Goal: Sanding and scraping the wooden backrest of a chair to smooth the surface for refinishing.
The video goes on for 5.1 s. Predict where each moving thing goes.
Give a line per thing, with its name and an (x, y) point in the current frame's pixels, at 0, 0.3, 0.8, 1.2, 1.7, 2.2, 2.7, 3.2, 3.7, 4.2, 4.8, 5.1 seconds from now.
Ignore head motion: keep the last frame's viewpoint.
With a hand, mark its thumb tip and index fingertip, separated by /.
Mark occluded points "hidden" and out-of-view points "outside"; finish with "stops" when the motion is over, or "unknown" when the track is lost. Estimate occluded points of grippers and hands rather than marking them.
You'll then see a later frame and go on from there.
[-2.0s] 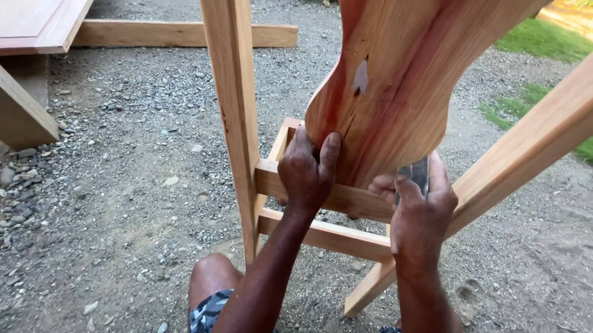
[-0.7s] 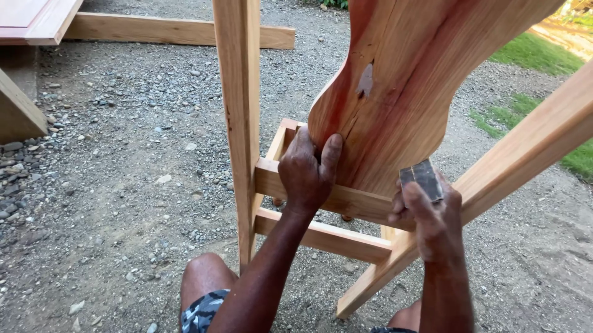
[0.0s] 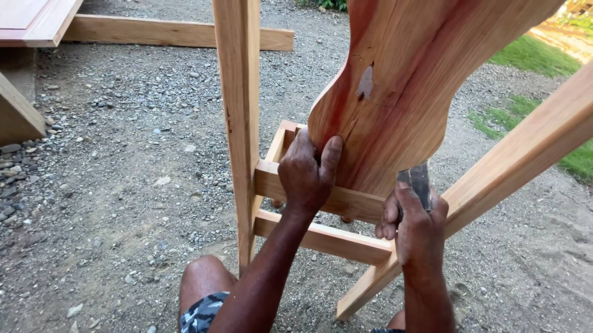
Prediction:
folded dark sandpaper: (415, 186) (419, 189) (415, 190) (415, 187) (431, 204) (419, 185) (424, 183) (414, 184) (416, 181) (416, 179) (419, 182) (420, 185)
right hand: (402, 183)/(398, 199) (406, 189)/(404, 200) (398, 190)/(400, 196) (398, 191)/(401, 202) (430, 215)/(441, 179) (409, 191)/(434, 159) (418, 169)/(403, 168) (402, 182)/(404, 168) (399, 178)/(422, 166) (399, 176)/(421, 165) (401, 183)/(435, 178) (401, 186)/(430, 166)

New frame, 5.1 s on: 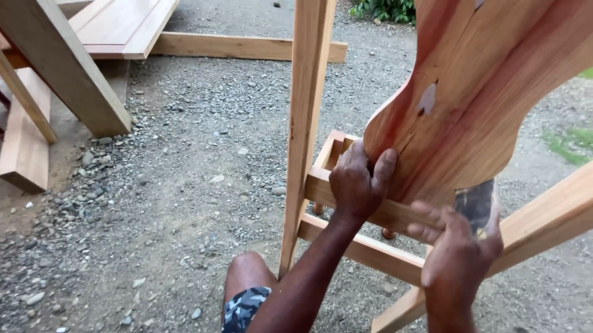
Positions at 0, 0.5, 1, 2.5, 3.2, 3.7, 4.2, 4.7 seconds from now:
folded dark sandpaper: (474, 204) (474, 205) (469, 202) (481, 212) (470, 216) (476, 218) (471, 211) (472, 209)
right hand: (453, 203)/(487, 187) (451, 206)/(484, 194) (449, 204)/(487, 196) (485, 206)/(464, 208) (458, 216)/(454, 206) (490, 201)/(461, 204) (463, 198)/(457, 202) (458, 200)/(455, 208)

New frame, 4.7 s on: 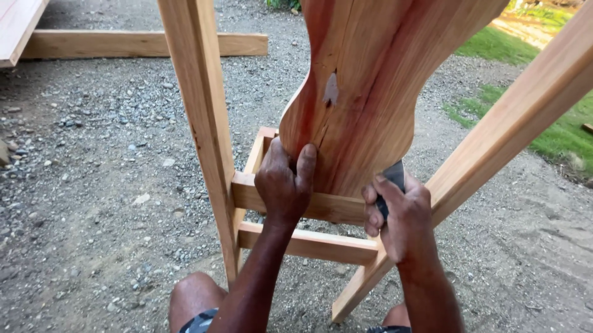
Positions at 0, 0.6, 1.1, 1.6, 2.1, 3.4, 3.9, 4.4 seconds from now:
right hand: (378, 180)/(377, 188) (377, 187)/(375, 193) (376, 194)/(377, 200) (375, 193)/(375, 200) (375, 188)/(374, 197) (379, 184)/(380, 191) (379, 184)/(382, 192) (377, 182)/(378, 188)

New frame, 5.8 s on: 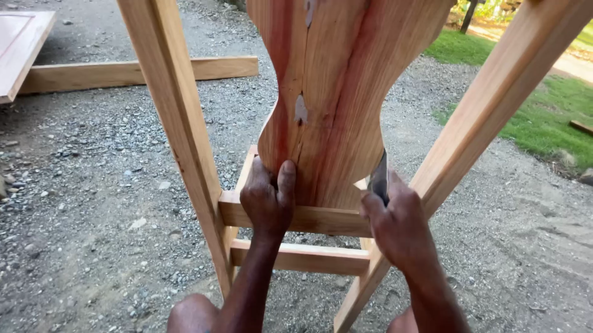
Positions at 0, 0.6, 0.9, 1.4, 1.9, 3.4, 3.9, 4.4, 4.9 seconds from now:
folded dark sandpaper: (379, 180) (381, 181) (387, 166) (383, 172) (372, 188) stops
right hand: (366, 190)/(366, 194) (369, 189)/(372, 194) (371, 177)/(374, 183) (370, 179)/(375, 182) (360, 194)/(362, 201) (354, 198)/(357, 208) (360, 198)/(363, 207) stops

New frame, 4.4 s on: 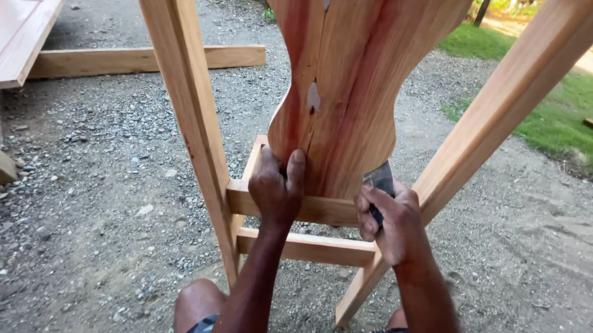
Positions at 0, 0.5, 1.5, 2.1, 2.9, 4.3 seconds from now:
folded dark sandpaper: (380, 186) (382, 187) (388, 184) (387, 178) (393, 173) (395, 158)
right hand: (367, 192)/(370, 200) (369, 193)/(372, 204) (374, 192)/(376, 197) (373, 192)/(376, 199) (376, 187)/(378, 191) (379, 174)/(382, 180)

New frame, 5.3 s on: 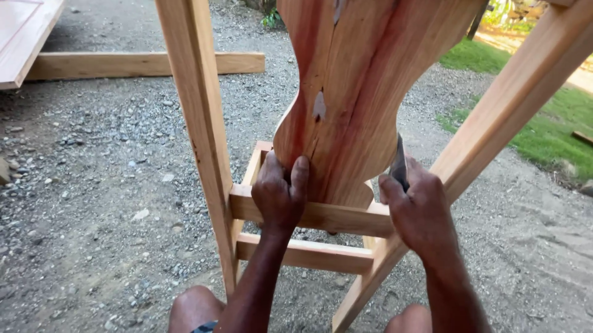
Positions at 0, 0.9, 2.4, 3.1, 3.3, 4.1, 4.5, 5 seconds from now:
folded dark sandpaper: (397, 165) (394, 171) (398, 153) (394, 173) (387, 182) (382, 191) stops
right hand: (386, 180)/(388, 181) (377, 182)/(379, 190) (386, 162)/(392, 149) (374, 181)/(377, 189) (369, 189)/(372, 198) (369, 194)/(372, 200) (371, 200)/(374, 204) (369, 194)/(372, 201)

